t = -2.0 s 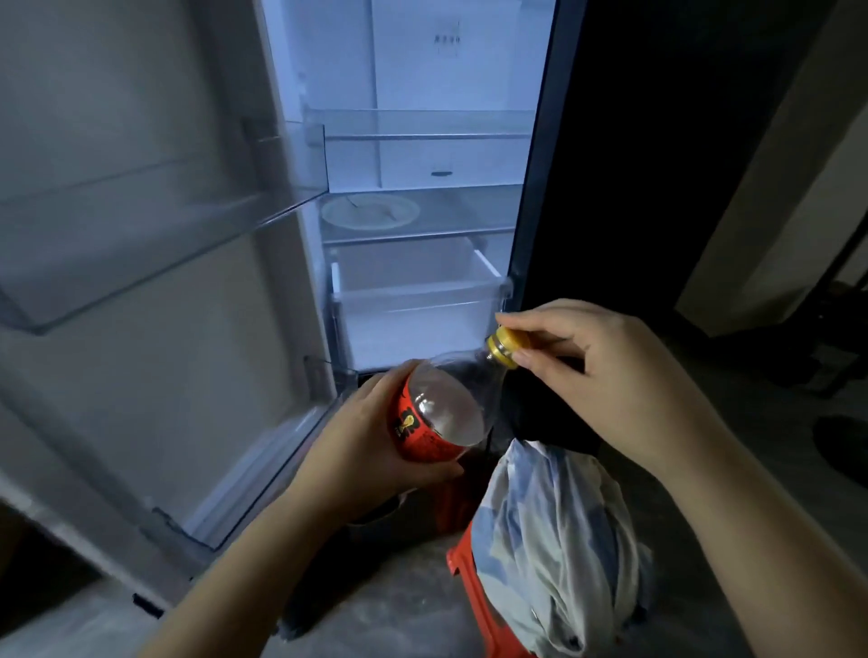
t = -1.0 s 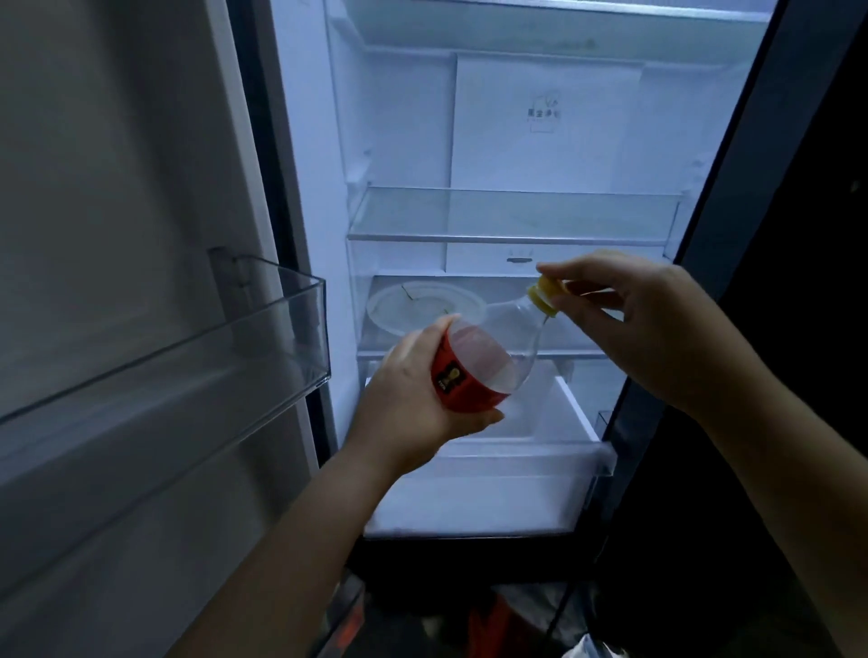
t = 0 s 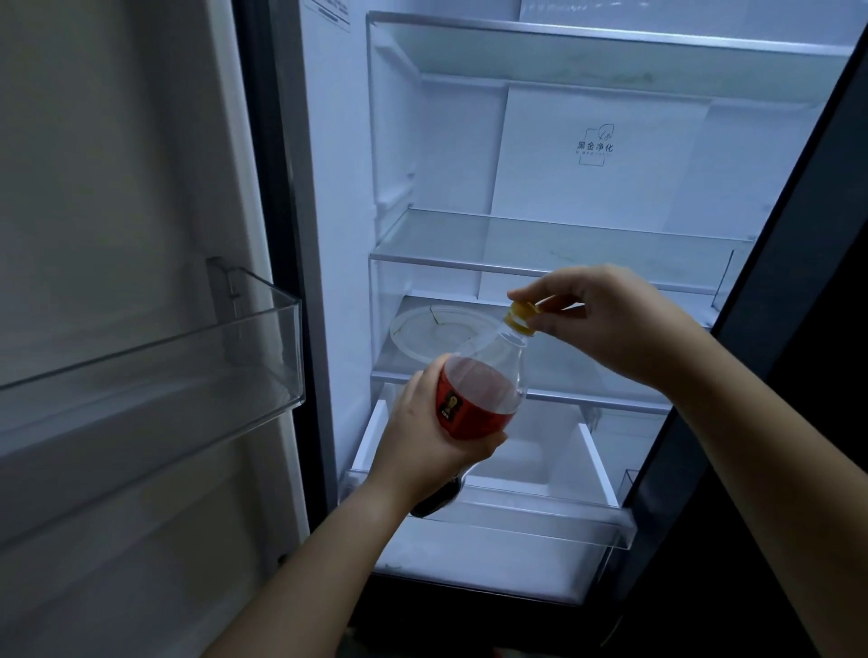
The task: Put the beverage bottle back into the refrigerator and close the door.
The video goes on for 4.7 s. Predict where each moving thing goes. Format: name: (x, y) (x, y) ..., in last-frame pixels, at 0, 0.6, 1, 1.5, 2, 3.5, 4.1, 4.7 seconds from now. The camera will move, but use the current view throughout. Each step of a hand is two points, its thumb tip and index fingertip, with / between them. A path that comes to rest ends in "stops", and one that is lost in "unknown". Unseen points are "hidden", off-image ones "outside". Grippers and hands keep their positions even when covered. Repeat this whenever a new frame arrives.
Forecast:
yellow bottle cap: (522, 316) (524, 321) (506, 302) (520, 316) (527, 321) (532, 331) (536, 344) (526, 337)
left hand: (507, 437)/(461, 355) (508, 439)/(462, 353) (494, 428)/(454, 352) (503, 437)/(462, 353) (504, 446)/(465, 357) stops
right hand: (523, 315)/(503, 300) (500, 303)/(545, 321) (540, 320)/(504, 289) (508, 308)/(524, 316) (529, 330)/(514, 307) (536, 334)/(519, 319) (518, 323)/(527, 321) (507, 312)/(536, 330)

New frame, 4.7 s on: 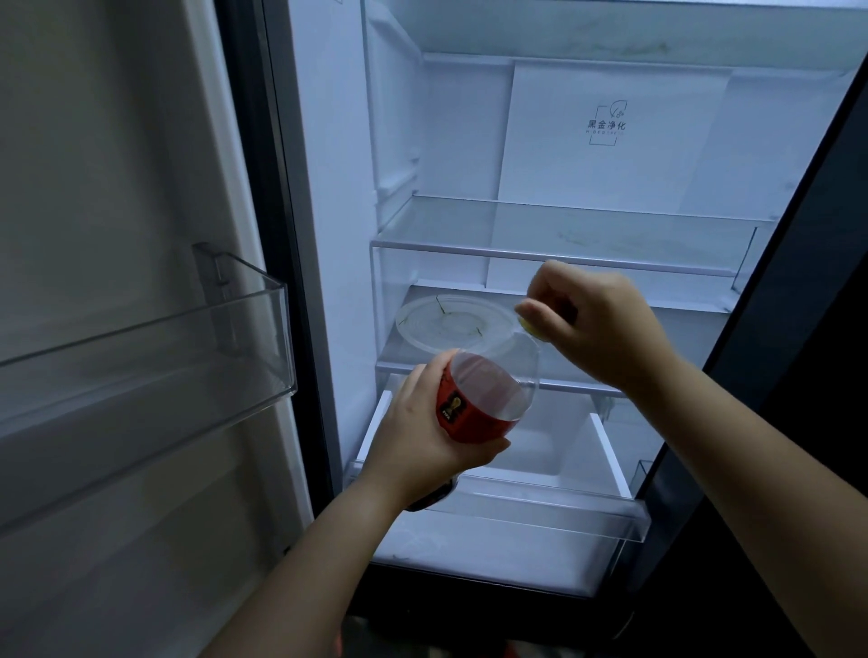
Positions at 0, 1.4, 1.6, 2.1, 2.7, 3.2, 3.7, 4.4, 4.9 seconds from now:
beverage bottle with red label: (476, 403) (482, 409) (496, 419) (505, 439) (493, 438) (496, 463) (492, 467) (496, 461) (490, 419)
yellow bottle cap: (532, 323) hidden hidden hidden (579, 426) (570, 459) (562, 457) (563, 454) (555, 454)
left hand: (510, 445)/(468, 349) (520, 459)/(475, 363) (529, 473)/(493, 382) (468, 485)/(476, 395) (460, 462)/(468, 397) (466, 475)/(477, 417) (468, 477)/(473, 426) (504, 457)/(494, 447) (465, 536)/(457, 473)
right hand: (511, 297)/(542, 316) (504, 409)/(486, 329) (554, 462)/(517, 365) (558, 477)/(559, 393) (556, 481)/(572, 489) (559, 477)/(570, 485) (560, 477)/(569, 487) (564, 477)/(573, 491) (543, 533)/(555, 489)

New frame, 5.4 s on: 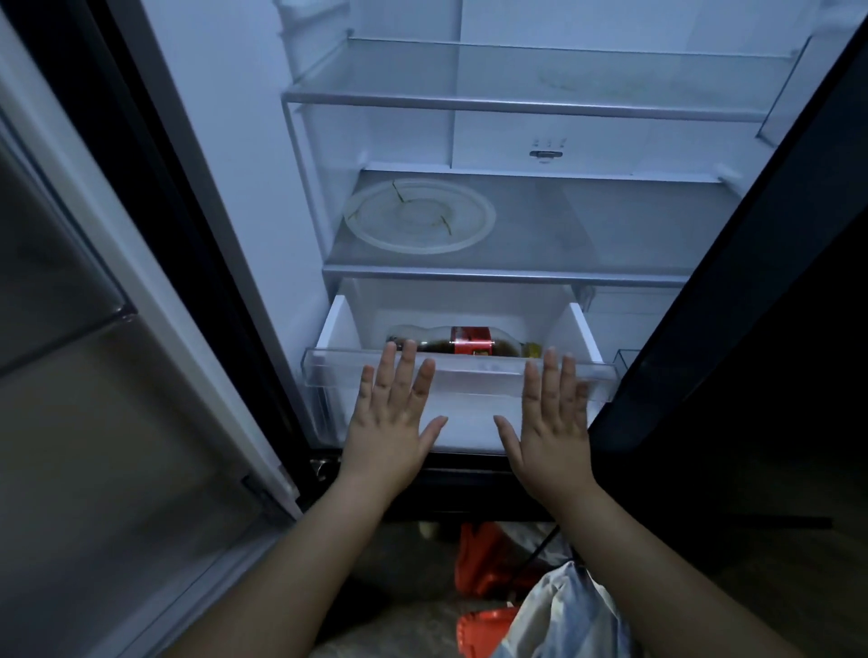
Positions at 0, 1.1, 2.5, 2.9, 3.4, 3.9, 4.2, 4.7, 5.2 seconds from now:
clear plastic fridge drawer: (461, 373) (462, 329) (485, 322) (485, 322) (485, 322) (485, 322) hidden hidden hidden
dark refrigerator door with clear shelves: (108, 421) (108, 421) outside (113, 554) (334, 545) (448, 525) (483, 326) (470, 132) (444, 95)
left hand: (442, 414)/(420, 350) (427, 379)/(418, 324) outside outside outside outside outside (563, 497)/(587, 320) (554, 387)/(605, 244)
right hand: (499, 411)/(536, 357) (503, 359)/(511, 299) outside outside outside outside outside (723, 477)/(812, 359) (651, 381)/(781, 237)

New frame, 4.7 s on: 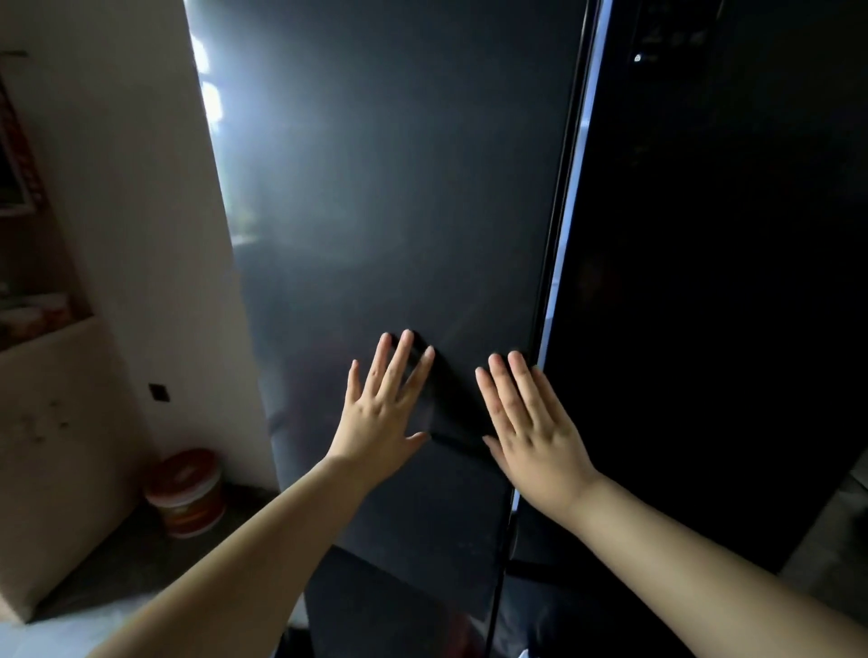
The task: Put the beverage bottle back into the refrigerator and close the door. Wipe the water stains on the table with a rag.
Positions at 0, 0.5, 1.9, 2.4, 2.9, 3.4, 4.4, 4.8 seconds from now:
left hand: (427, 448)/(422, 349) (440, 404)/(449, 329) unknown
right hand: (488, 429)/(491, 364) (486, 401)/(512, 329) unknown

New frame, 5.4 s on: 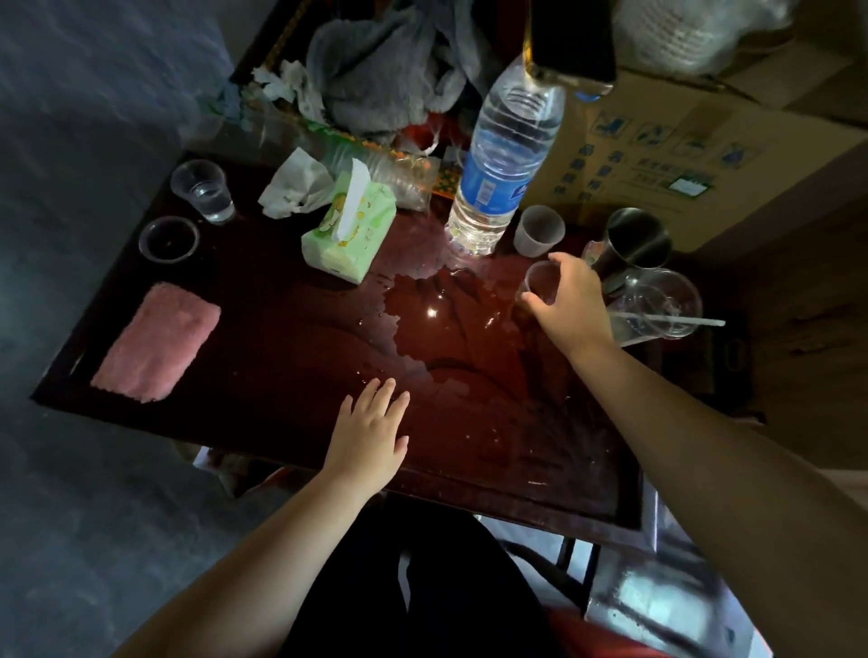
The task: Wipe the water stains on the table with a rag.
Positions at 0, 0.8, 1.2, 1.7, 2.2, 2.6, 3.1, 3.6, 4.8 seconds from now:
small clear cup with brown drink: (540, 288) (623, 399) (621, 402) stops
pink rag: (156, 342) (156, 342) (156, 342) (156, 342) (156, 342) (165, 338) (345, 370) (383, 378) (381, 309)
left hand: (407, 430)/(405, 384) (407, 434)/(405, 386) (408, 435)/(406, 387) (373, 431)/(375, 382) (184, 397)/(152, 348) (172, 393)/(164, 351) (351, 421)/(357, 380) (398, 407)/(395, 358) (402, 341)/(390, 291)
right hand: (523, 291)/(552, 254) (607, 405)/(646, 377) (601, 410)/(641, 381) (404, 438)/(417, 390) (310, 426)/(300, 380) (324, 429)/(307, 384) (432, 451)/(439, 413) (477, 459)/(510, 436) (515, 449)/(525, 421)

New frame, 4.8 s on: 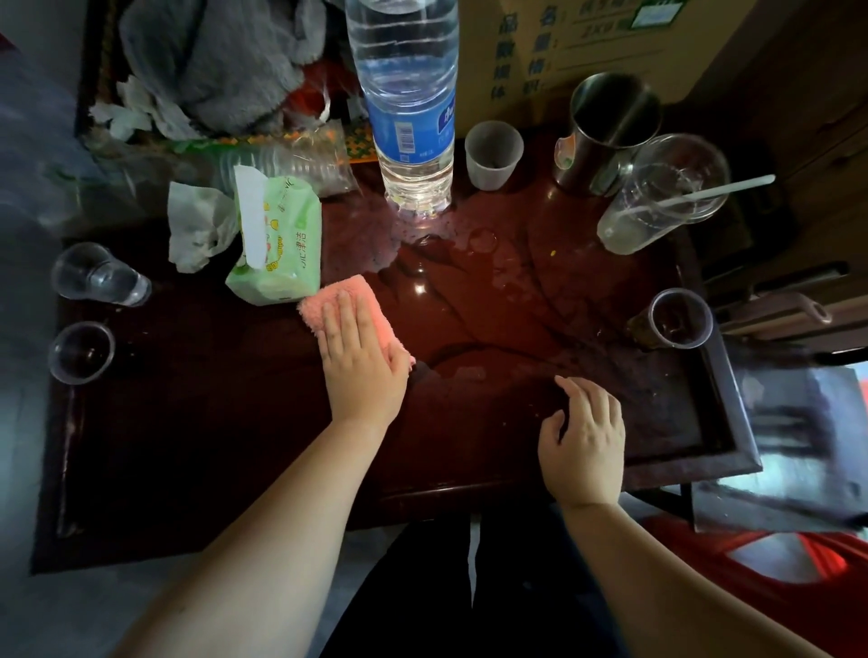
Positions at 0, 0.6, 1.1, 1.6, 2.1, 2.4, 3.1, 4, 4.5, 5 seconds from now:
pink rag: (353, 323) (368, 287) (380, 332) (379, 280) (412, 252) (424, 255) (435, 271) (435, 271) (430, 265) (431, 316)
left hand: (389, 349)/(353, 299) (392, 309)/(375, 256) (400, 354)/(387, 300) (404, 293)/(381, 249) (423, 265)/(432, 222) (435, 272)/(451, 232) (373, 355)/(353, 315) (354, 386)/(321, 352) stops
right hand: (560, 416)/(561, 381) (561, 417)/(559, 385) (560, 418)/(558, 386) (561, 418)/(556, 387) (558, 418)/(555, 389) (558, 418)/(554, 390) (561, 416)/(556, 389) (535, 404)/(541, 377) (405, 257)/(437, 214) (411, 320)/(425, 273)

